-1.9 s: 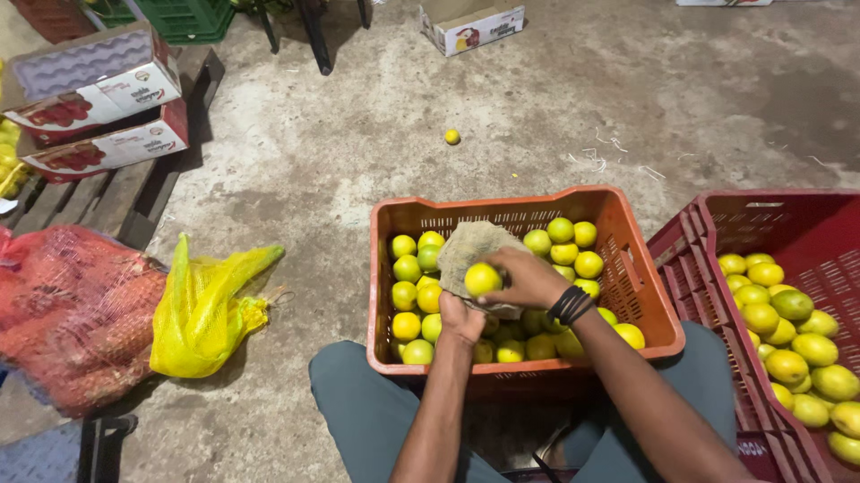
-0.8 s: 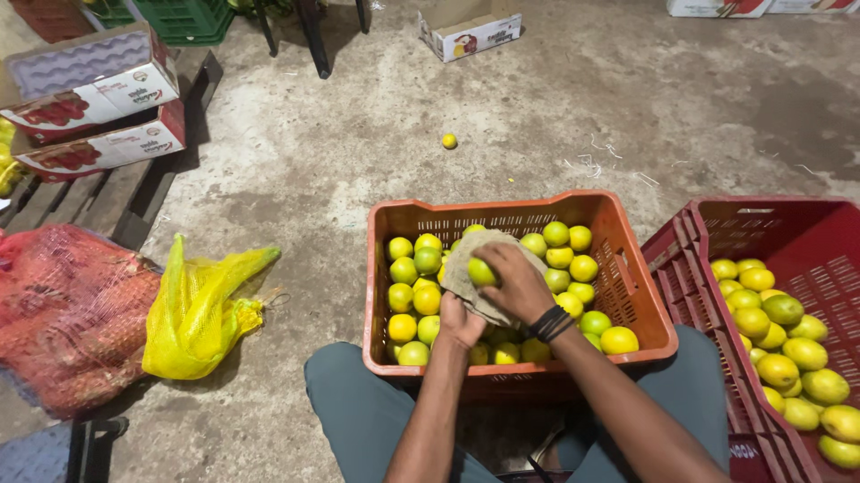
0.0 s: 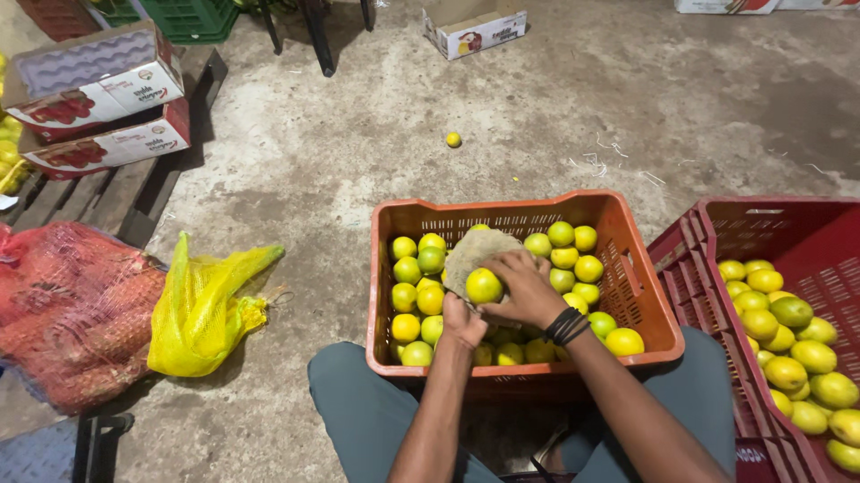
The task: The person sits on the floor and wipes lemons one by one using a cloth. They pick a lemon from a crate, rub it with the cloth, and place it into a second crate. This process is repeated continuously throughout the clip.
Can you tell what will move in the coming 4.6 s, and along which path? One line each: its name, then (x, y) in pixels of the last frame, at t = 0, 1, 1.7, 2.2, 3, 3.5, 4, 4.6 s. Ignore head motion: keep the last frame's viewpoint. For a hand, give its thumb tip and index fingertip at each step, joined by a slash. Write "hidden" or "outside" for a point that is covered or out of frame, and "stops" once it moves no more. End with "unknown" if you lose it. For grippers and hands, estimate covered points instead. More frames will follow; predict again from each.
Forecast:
beige burlap cloth: (480, 258) (489, 261) (478, 268) (471, 273) (486, 260) (482, 266) stops
yellow-green lemon: (484, 286) (487, 304) (496, 270) (489, 263) (487, 282) (494, 277) (500, 289) (496, 293)
right hand: (485, 311)/(479, 261) (481, 328)/(471, 285) (493, 292)/(500, 248) (489, 291)/(485, 244) (483, 302)/(481, 264) (492, 297)/(490, 259) (500, 306)/(497, 271) (499, 313)/(495, 273)

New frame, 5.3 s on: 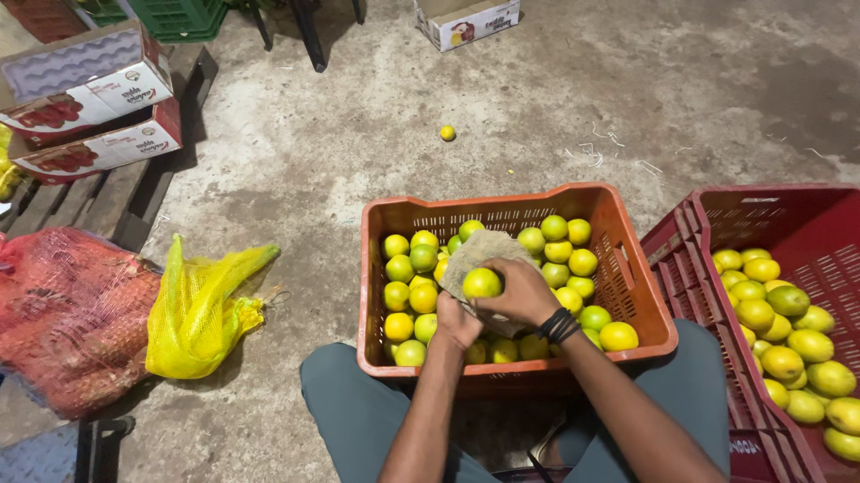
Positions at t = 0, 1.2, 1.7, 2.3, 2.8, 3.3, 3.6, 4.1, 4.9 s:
beige burlap cloth: (484, 262) (469, 270) (471, 272) (476, 267) (478, 258) (476, 261) (482, 259) (466, 248) (464, 249)
yellow lemon: hidden hidden (540, 299) (540, 250) (484, 279) (489, 276) (486, 290) (479, 266) (485, 253)
left hand: (458, 274)/(480, 262) (425, 269)/(446, 247) (412, 277)/(443, 256) (416, 264)/(456, 244) (440, 262)/(472, 244) (448, 266)/(471, 246) (455, 268)/(479, 255) (437, 262)/(460, 241) (431, 261)/(460, 236)
right hand: (475, 305)/(479, 270) (724, 267)/(758, 232) (531, 317)/(525, 284) (532, 272)/(542, 240) (488, 299)/(490, 264) (485, 297)/(492, 263) (488, 297)/(487, 273) (476, 284)/(481, 252) (492, 258)/(494, 236)

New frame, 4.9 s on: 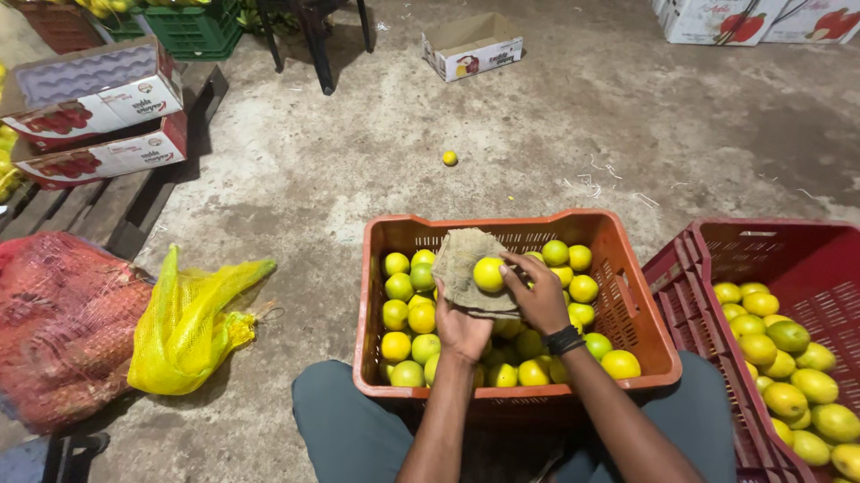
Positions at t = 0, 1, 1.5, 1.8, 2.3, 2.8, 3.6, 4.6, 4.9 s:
yellow lemon: (490, 274) (482, 290) (479, 299) (488, 277) (490, 275) (492, 272) (490, 291) (493, 277) (489, 301)
left hand: (436, 280)/(466, 256) (443, 283)/(473, 265) (441, 283)/(472, 266) (440, 282)/(463, 260) (439, 284)/(467, 261) (443, 285)/(467, 262) (442, 285)/(468, 264) (462, 289)/(478, 271) (463, 288)/(480, 273)
right hand: (498, 278)/(500, 257) (478, 301)/(484, 277) (479, 307)/(482, 282) (479, 291)/(491, 259) (489, 296)/(494, 257) (486, 290)/(494, 256) (494, 303)/(491, 266) (493, 303)/(482, 260) (495, 316)/(484, 276)

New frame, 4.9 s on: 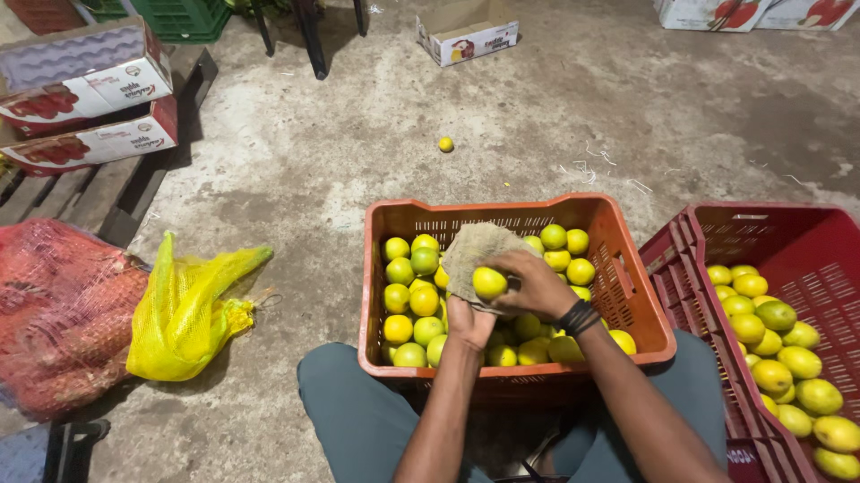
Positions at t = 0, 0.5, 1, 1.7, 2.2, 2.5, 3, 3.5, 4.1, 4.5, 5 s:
yellow lemon: (489, 282) (492, 284) (492, 285) (498, 262) (500, 258) (494, 291) (492, 275) (494, 269) stops
right hand: (495, 297)/(485, 257) (491, 297)/(482, 261) (497, 300)/(490, 262) (496, 286)/(489, 252) (492, 284)/(495, 243) (497, 305)/(486, 273) (484, 291)/(487, 253) (496, 288)/(492, 251) (485, 288)/(500, 253) (495, 289)/(499, 255) (499, 287)/(489, 253)

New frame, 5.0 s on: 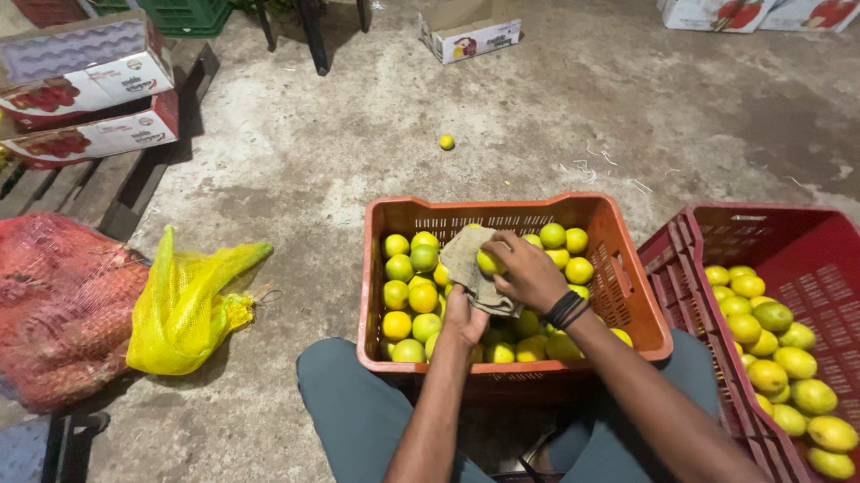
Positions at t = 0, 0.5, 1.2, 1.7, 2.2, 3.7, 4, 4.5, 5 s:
yellow lemon: (490, 260) (493, 259) (490, 274) (492, 275) (487, 285) (486, 293) (494, 283) (492, 276) (485, 298)
right hand: (495, 281)/(485, 248) (492, 276)/(493, 243) (492, 288)/(487, 256) (490, 290)/(486, 258) (488, 304)/(477, 269) (487, 312)/(480, 274) (492, 300)/(490, 263) (495, 298)/(490, 264) (484, 320)/(476, 284)

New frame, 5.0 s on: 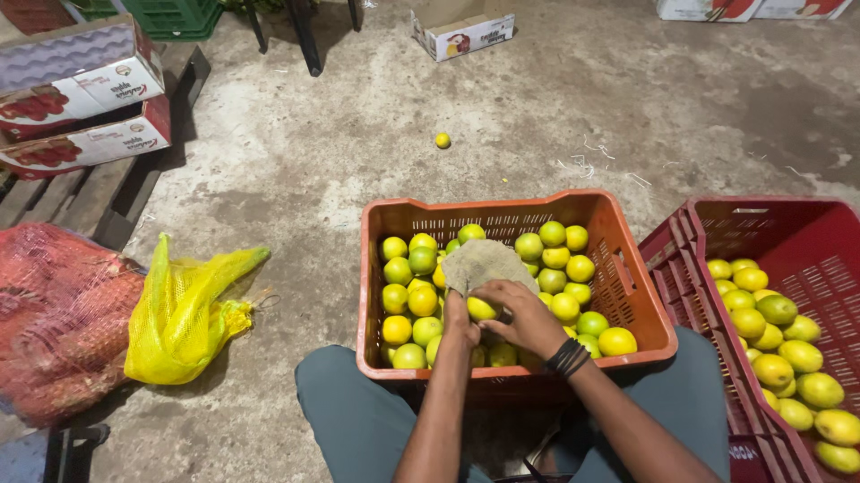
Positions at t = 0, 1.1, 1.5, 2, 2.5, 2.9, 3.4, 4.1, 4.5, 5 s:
beige burlap cloth: (485, 270) (471, 276) (445, 257) (438, 249) (450, 255) (482, 267) (470, 257) (466, 263) (473, 273) (469, 271)
yellow lemon: (484, 306) (765, 262) hidden hidden hidden hidden hidden hidden hidden hidden
greenish lemon: hidden hidden hidden hidden (535, 317) (516, 243) (480, 286) (483, 271) (488, 283) (484, 280)
left hand: (460, 279)/(481, 273) (445, 274)/(463, 261) (415, 270)/(427, 250) (404, 264)/(417, 239) (413, 263)/(432, 244) (438, 262)/(467, 246) (434, 264)/(460, 245) (431, 265)/(458, 243) (434, 269)/(466, 251) (433, 271)/(465, 249)
right hand: (483, 328)/(474, 292) (718, 265)/(753, 245) (501, 300)/(497, 263) (470, 311)/(460, 274) (542, 334)/(516, 307) (520, 270)/(521, 222) (480, 293)/(474, 264) (484, 284)/(491, 252) (487, 289)/(490, 266) (482, 285)/(487, 258)

